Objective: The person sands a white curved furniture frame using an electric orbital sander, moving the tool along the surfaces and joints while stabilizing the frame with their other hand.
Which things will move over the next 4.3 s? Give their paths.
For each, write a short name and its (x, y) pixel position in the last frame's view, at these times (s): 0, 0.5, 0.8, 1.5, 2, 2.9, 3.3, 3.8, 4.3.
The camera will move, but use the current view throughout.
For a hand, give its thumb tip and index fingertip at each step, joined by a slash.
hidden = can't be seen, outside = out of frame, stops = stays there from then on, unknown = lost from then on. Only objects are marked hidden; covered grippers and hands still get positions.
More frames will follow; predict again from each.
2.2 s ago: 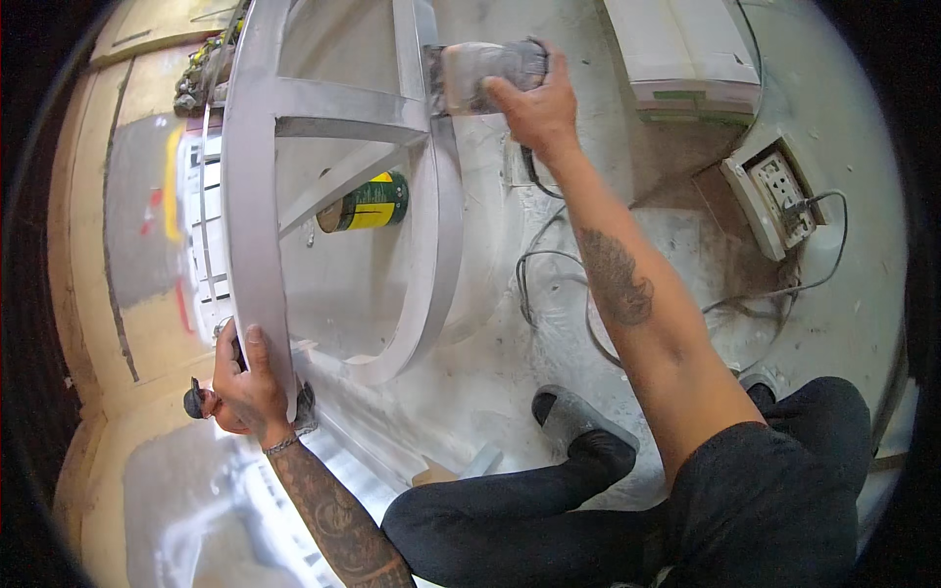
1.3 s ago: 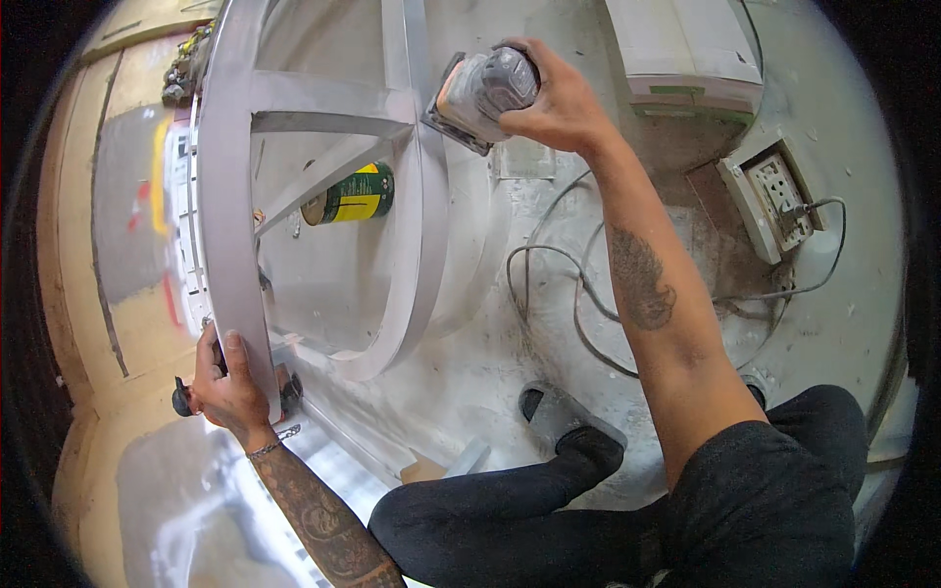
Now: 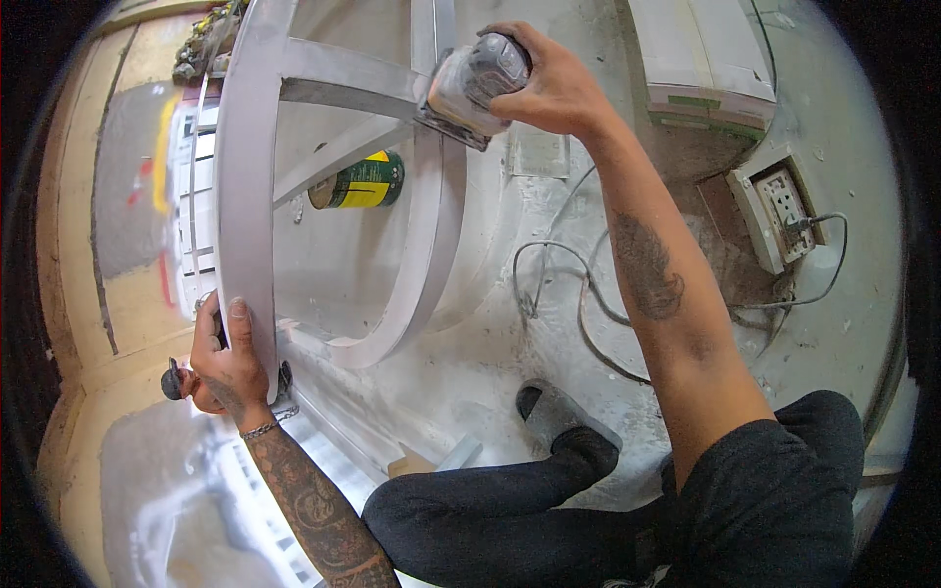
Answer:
grey electric orbital sander: (473, 90) (477, 91) (498, 103) (506, 99) (514, 97) (516, 95) (533, 100) (582, 102) (513, 114)
left hand: (236, 297)/(224, 291) (234, 297)/(218, 292) (234, 295)/(219, 287) (227, 287)/(218, 279) (245, 252)/(229, 245) (265, 218)/(241, 208) (260, 221)/(237, 211) (257, 231)/(233, 222) (230, 263)/(213, 255)
right hand: (500, 100)/(490, 34) (501, 97)/(493, 34) (524, 97)/(527, 44) (533, 94)/(551, 45) (521, 104)/(550, 47) (523, 106)/(560, 44) (540, 95)/(574, 52) (586, 80)/(625, 66) (522, 97)/(551, 85)

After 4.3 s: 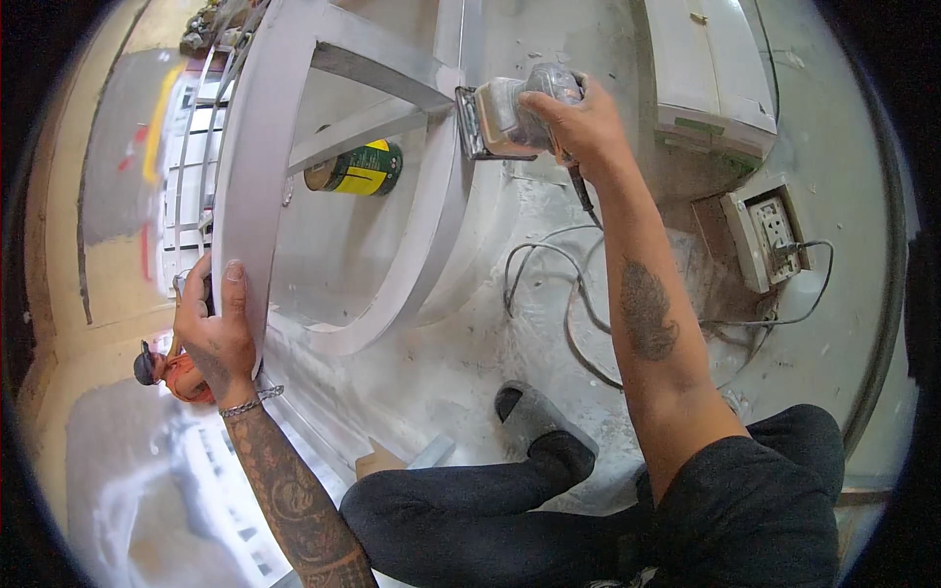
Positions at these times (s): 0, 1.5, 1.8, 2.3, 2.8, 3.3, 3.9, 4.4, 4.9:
grey electric orbital sander: (516, 115) (439, 78) (436, 78) (432, 80) (438, 74) (436, 75) (421, 73) (417, 72) (412, 70)
left hand: (233, 262)/(216, 254) (205, 337)/(199, 327) (206, 341)/(199, 332) (202, 340)/(195, 329) (202, 341)/(192, 328) (198, 339)/(204, 332) stops
right hand: (525, 97)/(554, 86) (439, 59)/(480, 52) (440, 59)/(483, 52) (435, 66)/(481, 59) (440, 60)/(490, 53) (440, 61)/(489, 53) (431, 56)/(474, 48) (423, 55)/(463, 50) (425, 54)/(469, 40)

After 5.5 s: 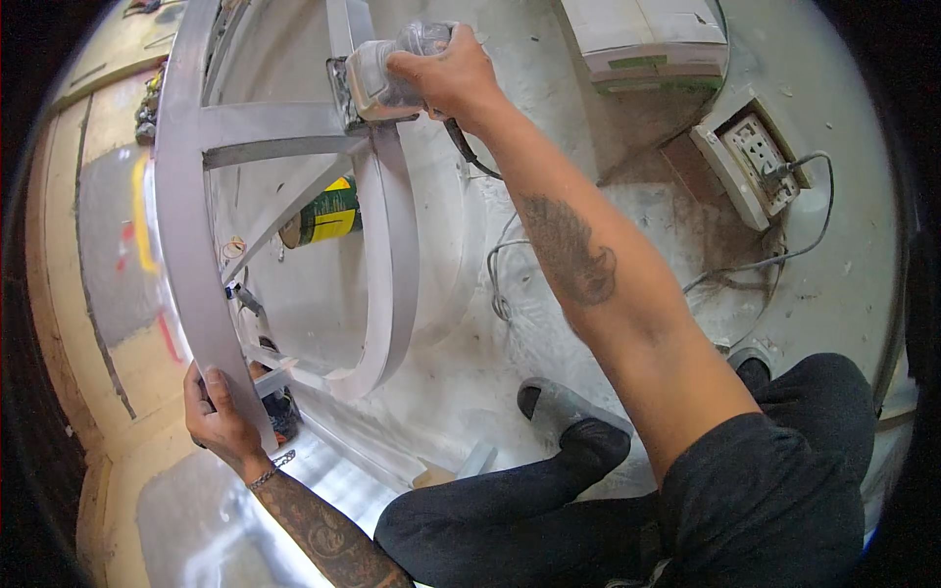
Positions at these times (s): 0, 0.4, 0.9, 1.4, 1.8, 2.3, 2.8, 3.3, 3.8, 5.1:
grey electric orbital sander: (388, 76) (391, 79) (386, 78) (391, 66) (394, 69) (380, 80) (409, 78) (398, 70) (398, 68) (417, 84)
right hand: (392, 56)/(436, 42) (400, 65)/(448, 48) (386, 64)/(436, 49) (387, 49)/(443, 38) (394, 51)/(447, 42) (382, 63)/(431, 47) (405, 62)/(465, 49) (396, 51)/(455, 37) (395, 49)/(450, 41) (412, 69)/(467, 56)

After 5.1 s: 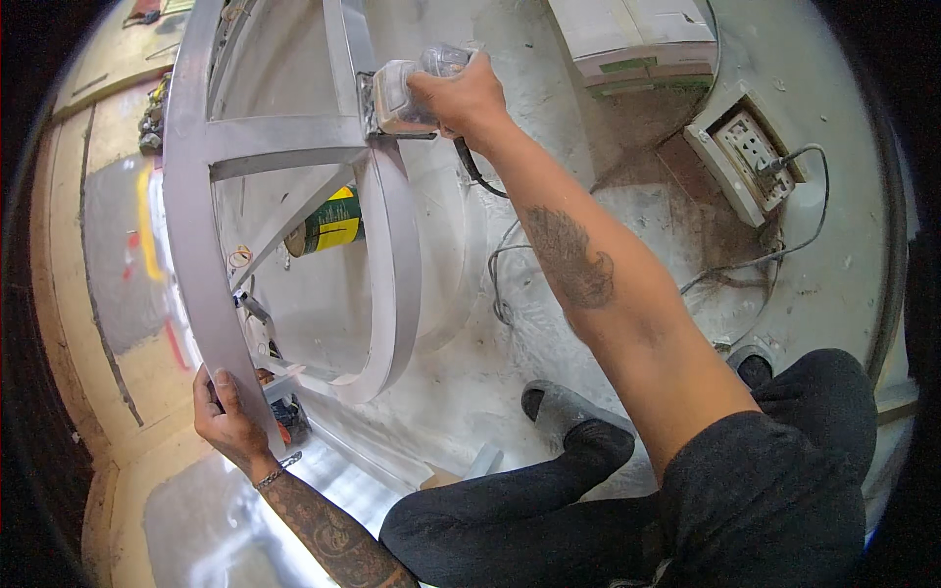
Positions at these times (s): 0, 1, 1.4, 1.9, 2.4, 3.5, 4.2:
grey electric orbital sander: (415, 94) (385, 84) (376, 86) (385, 83) (381, 84) (386, 90) (389, 83)
right hand: (409, 80)/(463, 66) (383, 72)/(432, 55) (376, 75)/(426, 53) (389, 79)/(435, 53) stops

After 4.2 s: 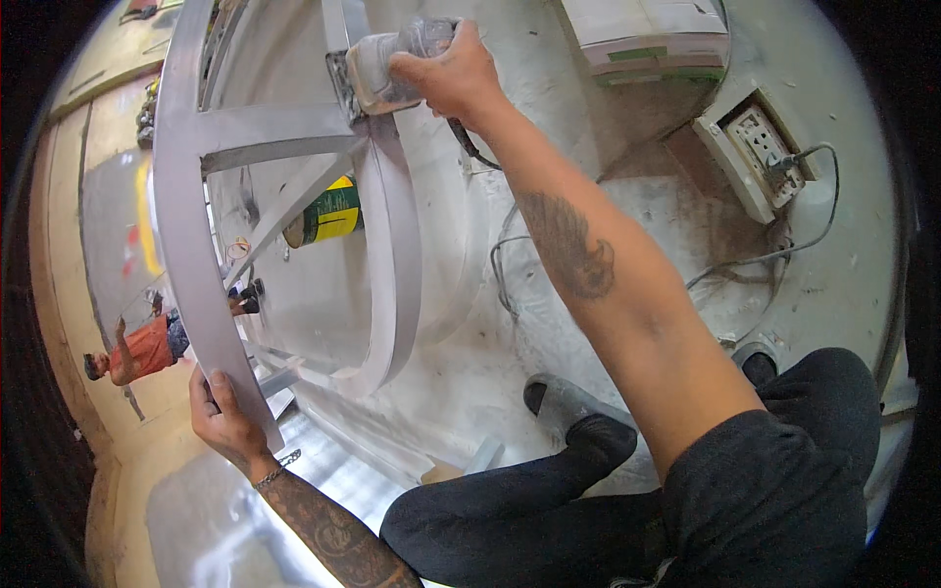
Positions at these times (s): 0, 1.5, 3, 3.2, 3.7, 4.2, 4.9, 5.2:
grey electric orbital sander: (388, 71) (395, 65) (388, 63) (382, 72) (382, 80) (388, 79) (404, 79) (423, 109)
right hand: (391, 66)/(442, 42) (398, 56)/(452, 38) (393, 58)/(449, 30) (387, 66)/(443, 39) (388, 70)/(440, 44) (392, 64)/(446, 41) (402, 60)/(459, 45) (429, 90)/(477, 81)

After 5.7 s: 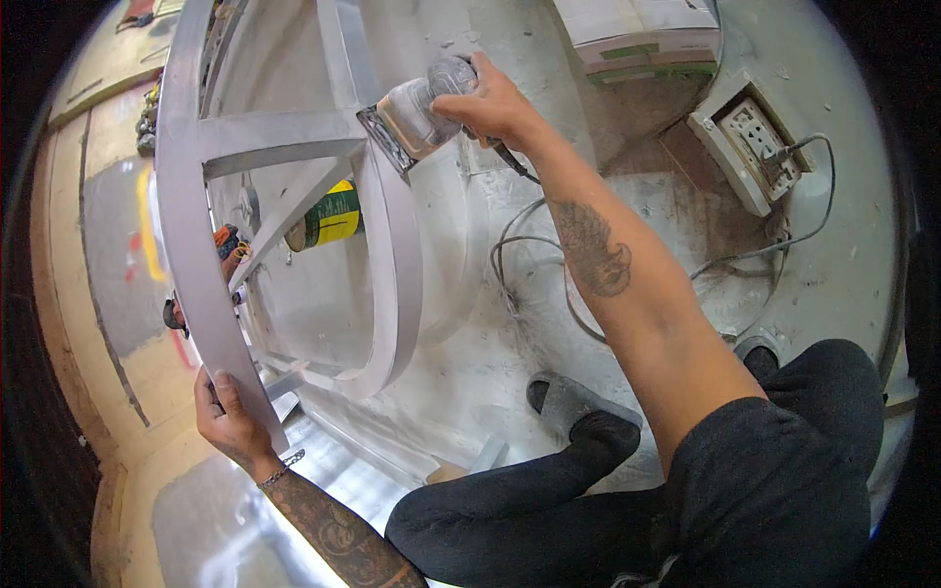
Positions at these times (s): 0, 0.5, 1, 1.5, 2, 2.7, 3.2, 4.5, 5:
grey electric orbital sander: (418, 115) (418, 113) (409, 96) (405, 96) (411, 98) (408, 104) (405, 106) (416, 93) (418, 99)
right hand: (435, 104)/(460, 66) (439, 108)/(426, 56) (422, 81)/(435, 41) (418, 85)/(438, 42) (427, 91)/(442, 43) (428, 96)/(439, 45) (430, 99)/(418, 47) (427, 80)/(451, 47) (428, 86)/(453, 49)

